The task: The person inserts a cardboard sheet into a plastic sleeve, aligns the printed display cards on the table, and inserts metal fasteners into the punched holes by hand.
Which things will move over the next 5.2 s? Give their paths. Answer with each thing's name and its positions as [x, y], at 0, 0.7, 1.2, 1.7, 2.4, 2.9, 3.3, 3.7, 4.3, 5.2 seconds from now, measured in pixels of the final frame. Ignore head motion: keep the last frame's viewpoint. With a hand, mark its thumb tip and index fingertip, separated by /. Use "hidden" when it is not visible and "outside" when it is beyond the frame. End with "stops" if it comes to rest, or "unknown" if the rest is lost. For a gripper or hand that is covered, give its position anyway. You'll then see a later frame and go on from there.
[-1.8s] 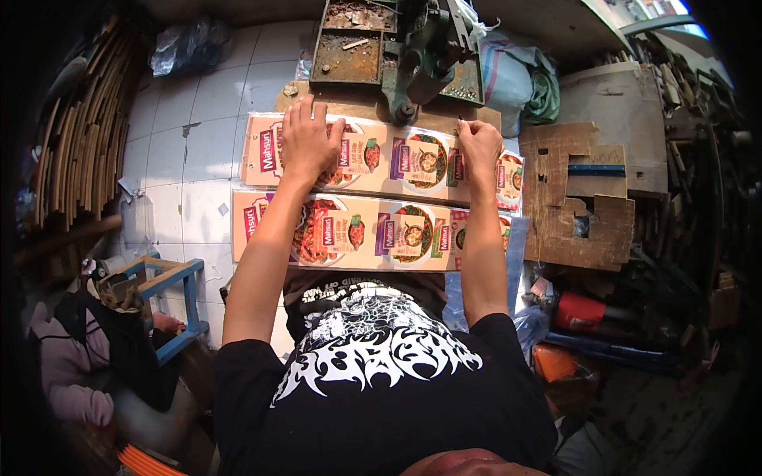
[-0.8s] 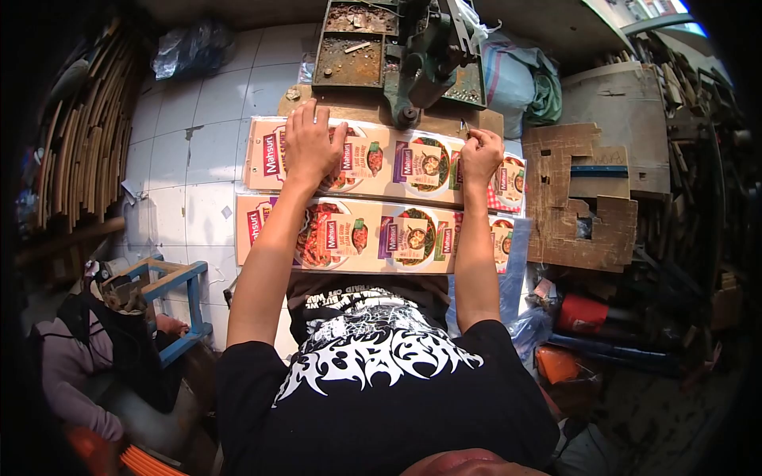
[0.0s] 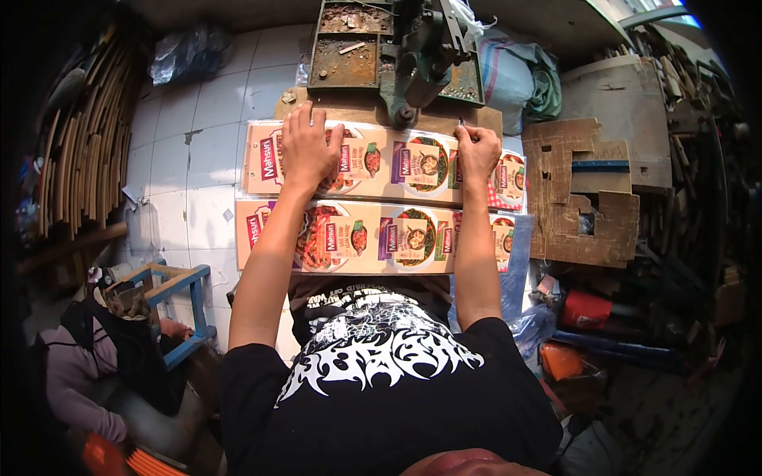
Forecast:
right hand: [459, 128]/[467, 130] [458, 127]/[466, 132] [480, 136]/[478, 125] [466, 132]/[467, 127] [462, 131]/[465, 127] [471, 136]/[470, 128] [469, 135]/[467, 129] [466, 132]/[469, 128] stops

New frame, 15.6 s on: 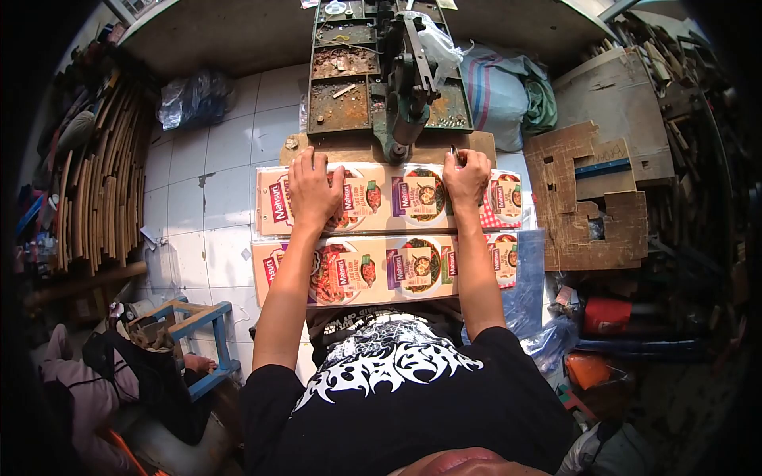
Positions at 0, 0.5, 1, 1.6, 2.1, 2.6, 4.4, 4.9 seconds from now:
right hand: [452, 156]/[460, 154] [472, 163]/[475, 149] [470, 162]/[470, 147] [470, 162]/[468, 146] [468, 165]/[466, 147] [471, 159]/[470, 144] [461, 154]/[463, 152] [455, 156]/[456, 147]

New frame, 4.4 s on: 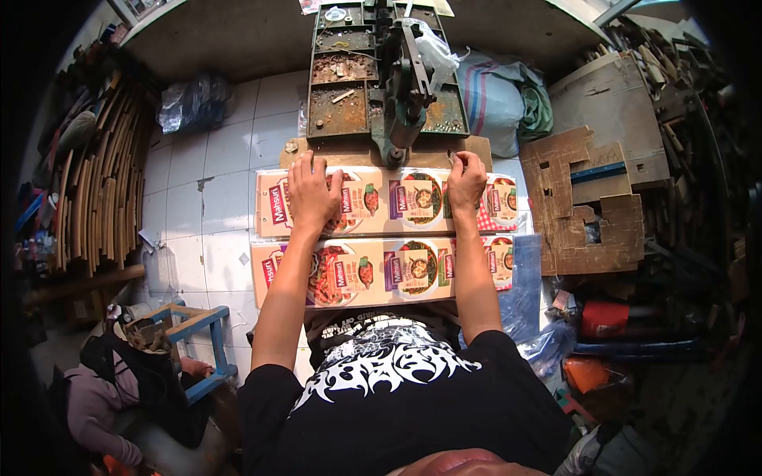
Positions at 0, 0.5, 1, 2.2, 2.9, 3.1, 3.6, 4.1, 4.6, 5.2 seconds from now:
small metal fastener pin: [451, 156] [450, 154] [454, 153] [419, 223] [385, 292] [383, 288] [379, 278] [376, 255] [394, 243] hidden
left hand: [337, 172]/[323, 162] [338, 172]/[322, 162] [337, 172]/[322, 162] [353, 179]/[347, 167] [377, 298]/[377, 294] [380, 303]/[380, 299] [375, 285]/[374, 279] [267, 216]/[248, 209] [275, 211]/[256, 203] [270, 211]/[256, 203]
right hand: [457, 158]/[459, 156] [451, 161]/[453, 151] [456, 160]/[460, 148] [441, 232]/[427, 224] [400, 278]/[389, 291] [395, 289]/[378, 306] [384, 283]/[376, 287] [380, 258]/[377, 248] [406, 240]/[398, 236] [517, 225]/[514, 223]

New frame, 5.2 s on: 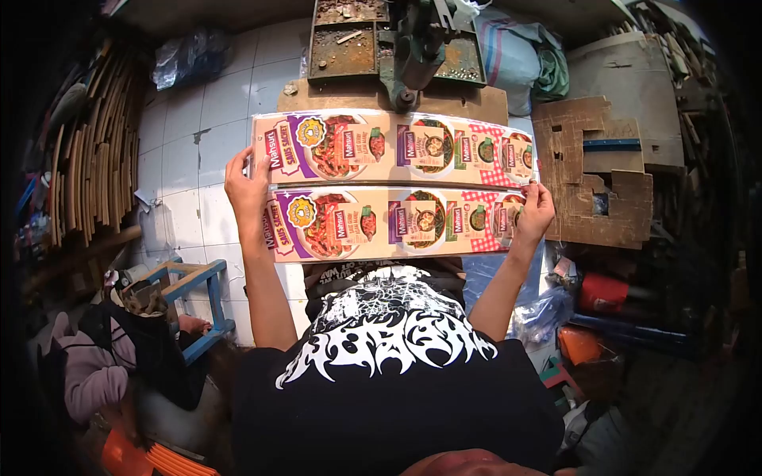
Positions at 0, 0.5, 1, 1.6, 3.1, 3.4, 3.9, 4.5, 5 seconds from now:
small metal fastener pin: hidden hidden [422, 187] [415, 196] [437, 183] [431, 183] [434, 179] [444, 177] [448, 143]
left hand: [266, 157]/[250, 149] [261, 157]/[245, 149] [407, 204]/[409, 182] [406, 207]/[409, 198] [409, 197]/[413, 177] unknown
right hand: [532, 184]/[528, 182] [534, 191]/[531, 188] [431, 187]/[431, 181] [420, 202]/[417, 195] [439, 188]/[442, 181] [436, 187]/[438, 182] [438, 182]/[438, 178] [443, 180]/[446, 176] [448, 146]/[449, 145]

